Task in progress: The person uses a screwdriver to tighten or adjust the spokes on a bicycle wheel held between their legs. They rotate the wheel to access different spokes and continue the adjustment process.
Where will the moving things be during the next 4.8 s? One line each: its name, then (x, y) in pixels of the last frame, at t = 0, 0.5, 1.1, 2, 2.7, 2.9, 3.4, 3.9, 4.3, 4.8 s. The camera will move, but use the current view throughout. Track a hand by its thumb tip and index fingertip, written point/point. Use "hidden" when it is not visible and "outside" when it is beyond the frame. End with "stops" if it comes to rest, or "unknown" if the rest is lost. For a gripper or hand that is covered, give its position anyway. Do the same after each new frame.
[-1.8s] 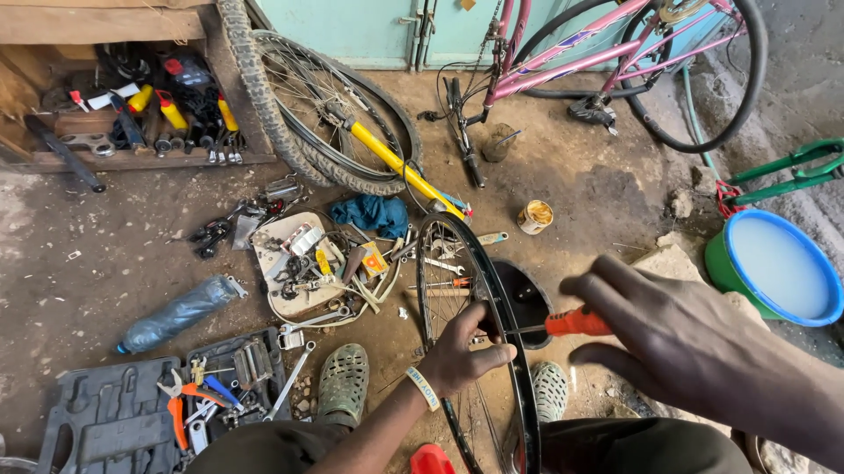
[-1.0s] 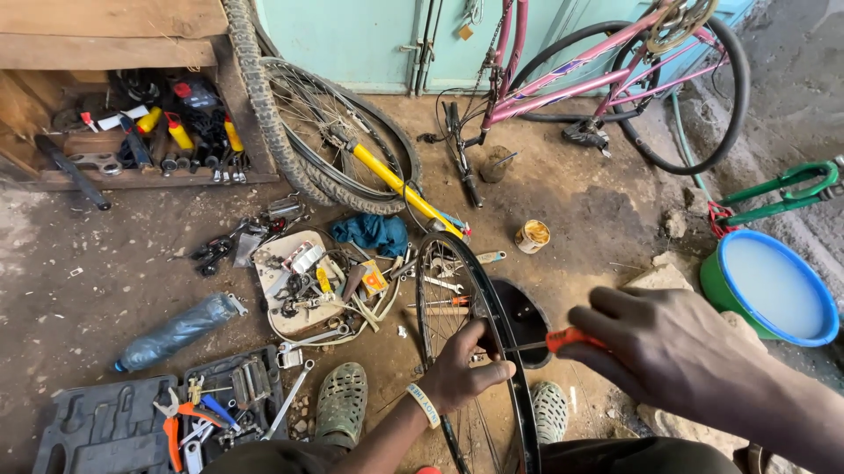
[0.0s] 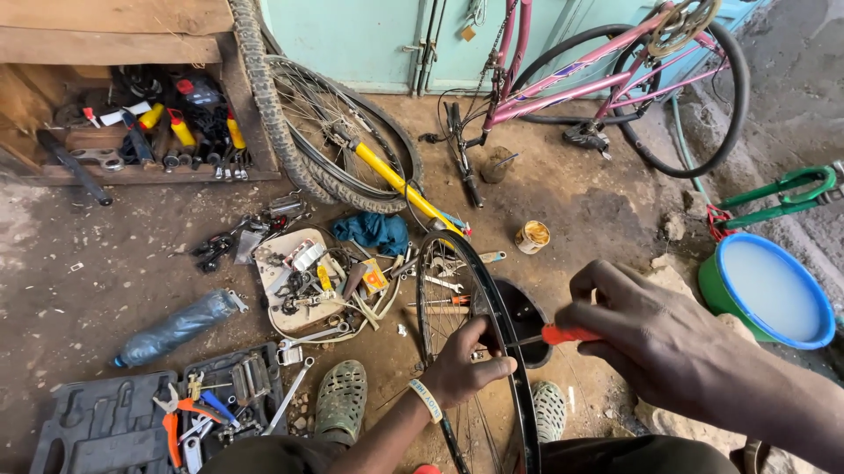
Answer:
orange-handled screwdriver: (567, 333) (572, 331) (570, 337) (573, 336) (572, 337) (566, 336) (569, 339) (563, 345) (570, 340) (635, 285)
left hand: (512, 364)/(509, 349) (511, 363)/(514, 344) (512, 363)/(516, 342) (512, 362)/(518, 336) (511, 362)/(518, 341) (510, 362)/(515, 350) (512, 361)/(519, 348) (517, 368)/(523, 343) (516, 368)/(517, 345) (517, 370)/(523, 337)
right hand: (580, 339)/(565, 331) (561, 348)/(592, 332) (557, 349)/(602, 339) (553, 372)/(568, 298) (559, 348)/(604, 340) (572, 353)/(554, 323) (559, 354)/(598, 345) (582, 353)/(554, 338) (559, 370)/(561, 318) (651, 290)/(667, 261)

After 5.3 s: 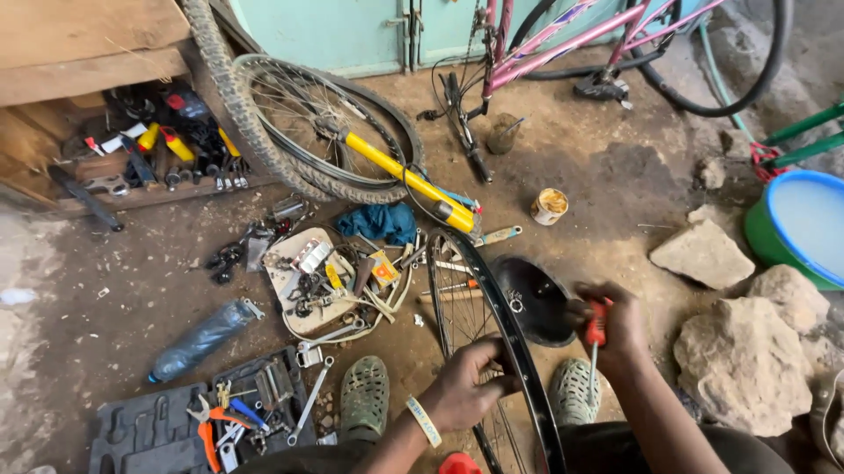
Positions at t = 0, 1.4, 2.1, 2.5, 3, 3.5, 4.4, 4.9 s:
orange-handled screwdriver: (596, 340) (559, 341) (560, 341) (559, 342) (560, 342) (558, 342) (566, 338) (562, 354)
black spoked bicycle wheel without tire: (492, 361) (516, 336) (518, 337) (517, 338) (517, 337) (518, 337) (510, 332) (509, 342)
left hand: (520, 382)/(528, 366) (520, 346)/(521, 337) (531, 347)/(530, 336) (528, 348)/(527, 333) (534, 349)/(531, 336) (536, 337)/(531, 338) (521, 338)/(519, 331) (522, 352)/(521, 339)
right hand: (589, 291)/(586, 290) (512, 272)/(522, 282) (516, 271)/(525, 283) (516, 271)/(525, 282) (517, 272)/(527, 282) (517, 273)/(527, 284) (531, 335)/(527, 328) (535, 347)/(535, 348)

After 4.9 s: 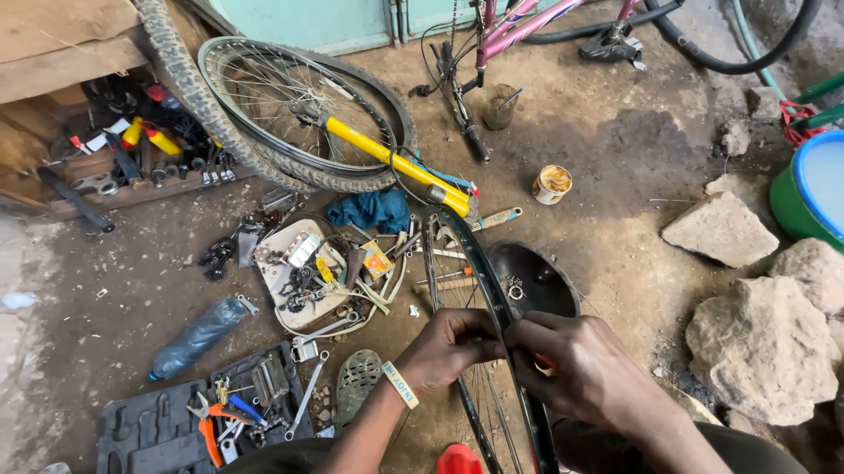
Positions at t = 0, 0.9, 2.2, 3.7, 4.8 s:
black spoked bicycle wheel without tire: (489, 348) (482, 357) (458, 319) (459, 356) (464, 355)
left hand: (506, 356)/(505, 342) (508, 369)/(508, 353) (466, 346)/(466, 354) (428, 292)/(435, 299) (475, 319)/(466, 317)
right hand: (514, 356)/(513, 357) (518, 369)/(513, 365) (541, 333)/(538, 341) (508, 357)/(511, 368) (510, 366)/(519, 380)

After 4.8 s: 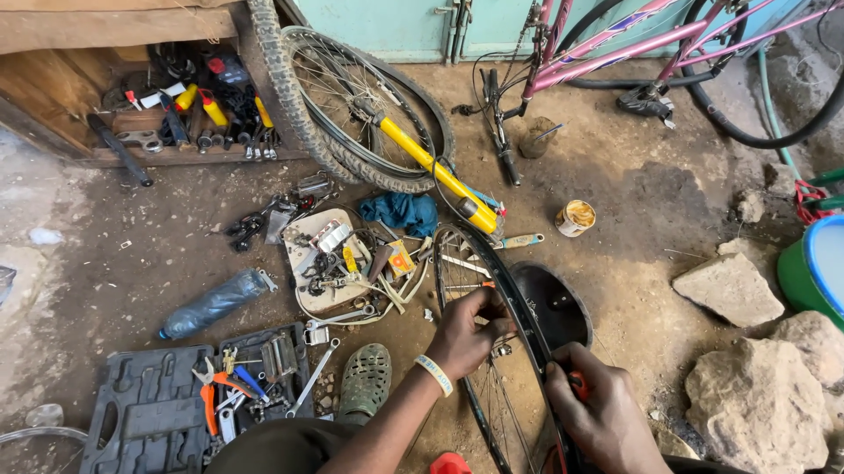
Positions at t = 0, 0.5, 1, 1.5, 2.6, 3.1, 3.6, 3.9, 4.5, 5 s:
orange-handled screwdriver: (579, 384) (590, 385) (609, 388) (577, 394) (593, 385) (599, 380) (588, 364) (586, 364) outside (592, 400)
black spoked bicycle wheel without tire: (502, 355) (511, 353) (527, 355) (513, 355) (508, 346) (512, 346) (510, 344) (510, 344) (495, 340) (509, 341)
left hand: (515, 324)/(507, 320) (518, 315)/(506, 311) (375, 311)/(361, 300) (506, 299)/(515, 321) (519, 310)/(526, 316) (535, 320)/(519, 311) (530, 334)/(532, 327) (521, 332)/(523, 326) (498, 300)/(496, 300) (534, 325)/(513, 311)
right hand: (549, 370)/(555, 385) (562, 370)/(567, 386) (580, 374)/(585, 386) (548, 379)/(559, 394) (560, 375)/(569, 390) (566, 367)/(572, 384) (544, 342)/(541, 338) (549, 348)/(534, 331) (536, 463)/(505, 448) (560, 328)/(551, 342)

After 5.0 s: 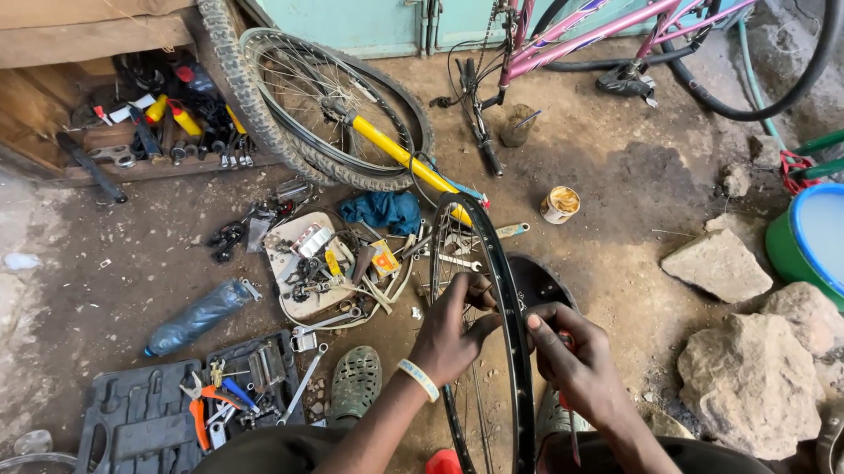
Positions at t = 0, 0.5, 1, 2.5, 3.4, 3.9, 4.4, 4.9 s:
orange-handled screwdriver: (566, 392) (563, 350) (563, 350) (593, 360) (563, 365) (561, 362) (560, 361) (557, 355)
left hand: (502, 320)/(486, 305) (500, 320)/(509, 318) (496, 330)/(491, 325) (501, 357)/(511, 348) (511, 351)/(513, 348) (513, 351)/(514, 346) (511, 349)/(512, 343) (510, 337)/(502, 336)
right hand: (532, 321)/(524, 335) (516, 334)/(515, 333) (517, 332)/(518, 339) (683, 340)/(658, 355) (522, 359)/(523, 351) (523, 355)/(522, 353) (522, 354)/(523, 353) (521, 346)/(514, 331)

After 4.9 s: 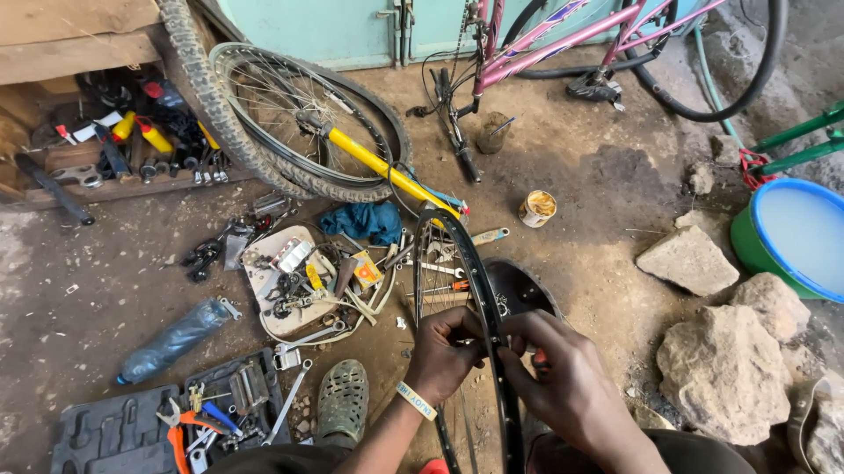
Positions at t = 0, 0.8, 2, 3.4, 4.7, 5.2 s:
orange-handled screwdriver: (541, 359) (579, 346) (548, 364) (559, 376) (551, 377) (543, 381)
black spoked bicycle wheel without tire: (468, 348) (459, 351) (461, 363) stops
left hand: (494, 343)/(487, 343) (501, 352)/(510, 338) (489, 361)/(499, 357) stops
right hand: (505, 353)/(498, 338) (616, 344)/(635, 336) (550, 403)/(554, 365) (548, 388)/(611, 386) (539, 432)/(558, 349) (593, 391)/(547, 399)

